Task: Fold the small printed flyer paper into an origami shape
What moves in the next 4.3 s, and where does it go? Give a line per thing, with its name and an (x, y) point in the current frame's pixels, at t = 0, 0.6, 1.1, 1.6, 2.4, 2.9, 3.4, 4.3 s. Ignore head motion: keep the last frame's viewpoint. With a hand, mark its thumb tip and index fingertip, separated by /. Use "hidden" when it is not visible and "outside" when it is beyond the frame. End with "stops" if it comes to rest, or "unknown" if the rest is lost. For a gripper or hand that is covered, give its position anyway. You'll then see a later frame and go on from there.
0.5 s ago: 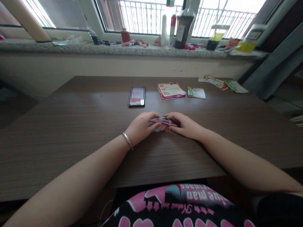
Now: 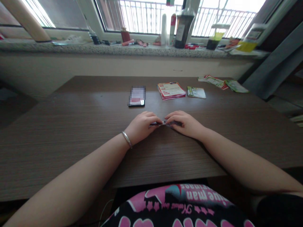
small colorful folded flyer paper: (164, 124) (165, 130) (168, 128) (167, 130) (164, 128) stops
left hand: (160, 126)/(162, 125) (163, 134)/(164, 131) (162, 134)/(165, 135) (162, 130)/(164, 133) (161, 127)/(160, 118) (160, 126)/(159, 121) (161, 127)/(162, 124) (159, 128)/(164, 129)
right hand: (172, 126)/(166, 125) (173, 130)/(165, 129) (173, 123)/(169, 125) (170, 124)/(165, 123) (167, 127)/(166, 118) (166, 129)/(165, 118) (168, 126)/(166, 123) (171, 127)/(165, 129)

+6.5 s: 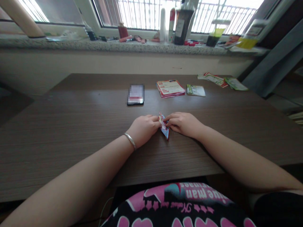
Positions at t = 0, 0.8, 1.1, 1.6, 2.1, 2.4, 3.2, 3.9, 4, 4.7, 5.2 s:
left hand: (159, 126)/(161, 127) (157, 129)/(157, 129) (159, 132)/(164, 130) (160, 134)/(166, 129) (160, 131)/(158, 129) (161, 132)/(160, 130) (156, 128)/(156, 129) (158, 130)/(161, 132) (158, 130)/(160, 132) (158, 130)/(161, 131) (162, 133)/(161, 132)
right hand: (169, 126)/(166, 127) (173, 126)/(169, 127) (171, 125)/(167, 121) (171, 124)/(167, 119) (172, 123)/(167, 121) (169, 126)/(169, 126) (169, 127)/(169, 127) (168, 130)/(165, 131) (168, 130)/(165, 131) (169, 133)/(166, 132) (170, 133)/(166, 133)

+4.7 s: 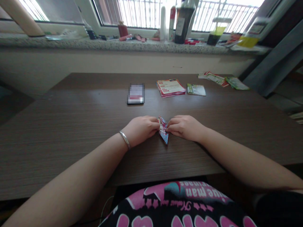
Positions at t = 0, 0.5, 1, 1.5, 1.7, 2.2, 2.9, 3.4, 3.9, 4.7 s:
small colorful folded flyer paper: (163, 130) (164, 130) (166, 128) (168, 126) (167, 128) (164, 128) (162, 124) stops
right hand: (169, 132)/(166, 132) (170, 132)/(166, 132) (171, 126)/(169, 126) (172, 118)/(169, 121) (172, 122)/(169, 125) (168, 133)/(165, 128) (167, 128)/(163, 127) (167, 127)/(165, 126) (165, 129)/(164, 127) (164, 127)/(165, 127)

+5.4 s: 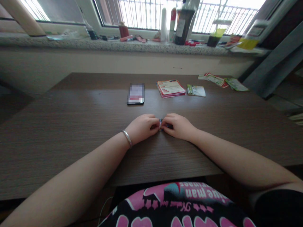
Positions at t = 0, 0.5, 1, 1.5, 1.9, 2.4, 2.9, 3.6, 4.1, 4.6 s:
left hand: (158, 128)/(157, 129) (161, 125)/(156, 128) (160, 125)/(154, 127) (160, 126)/(154, 127) (160, 125)/(154, 126) (160, 125)/(155, 125) (158, 127)/(156, 125) (157, 126)/(158, 126) (160, 129)/(162, 128) (159, 128)/(162, 126)
right hand: (164, 128)/(163, 128) (162, 126)/(168, 127) (163, 125)/(169, 127) (163, 125)/(169, 127) (163, 126)/(167, 126) (161, 126)/(165, 125) (164, 126)/(167, 125) (166, 126)/(166, 121) (167, 125)/(169, 123) (168, 126)/(165, 121)

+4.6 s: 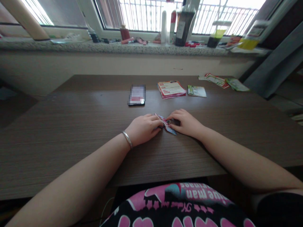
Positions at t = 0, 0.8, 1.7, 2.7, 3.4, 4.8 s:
left hand: (160, 129)/(163, 126) (162, 130)/(164, 129) (161, 128)/(160, 129) (159, 128)/(158, 130) (159, 129)/(160, 129) (164, 132)/(165, 129)
right hand: (169, 126)/(166, 122) (169, 131)/(165, 130) (166, 131)/(165, 126) (165, 130)/(163, 128) (166, 128)/(165, 129) (168, 126)/(171, 127)

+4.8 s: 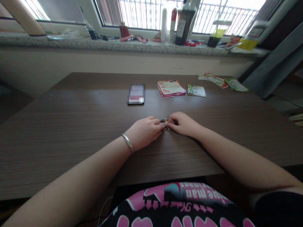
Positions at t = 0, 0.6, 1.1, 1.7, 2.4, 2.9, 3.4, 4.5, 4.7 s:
left hand: (164, 132)/(165, 129) (161, 131)/(164, 129) (159, 131)/(164, 129) (157, 133)/(162, 131) (156, 131)/(161, 132) (157, 128)/(162, 132) (160, 127)/(161, 117) (159, 123)/(159, 121) (158, 124)/(158, 122)
right hand: (168, 125)/(171, 127) (168, 125)/(171, 126) (168, 124)/(169, 123) (171, 124)/(168, 122) (171, 124)/(168, 123) (172, 119)/(170, 117) (169, 125)/(166, 116) (169, 126)/(167, 118) (168, 127)/(166, 120)

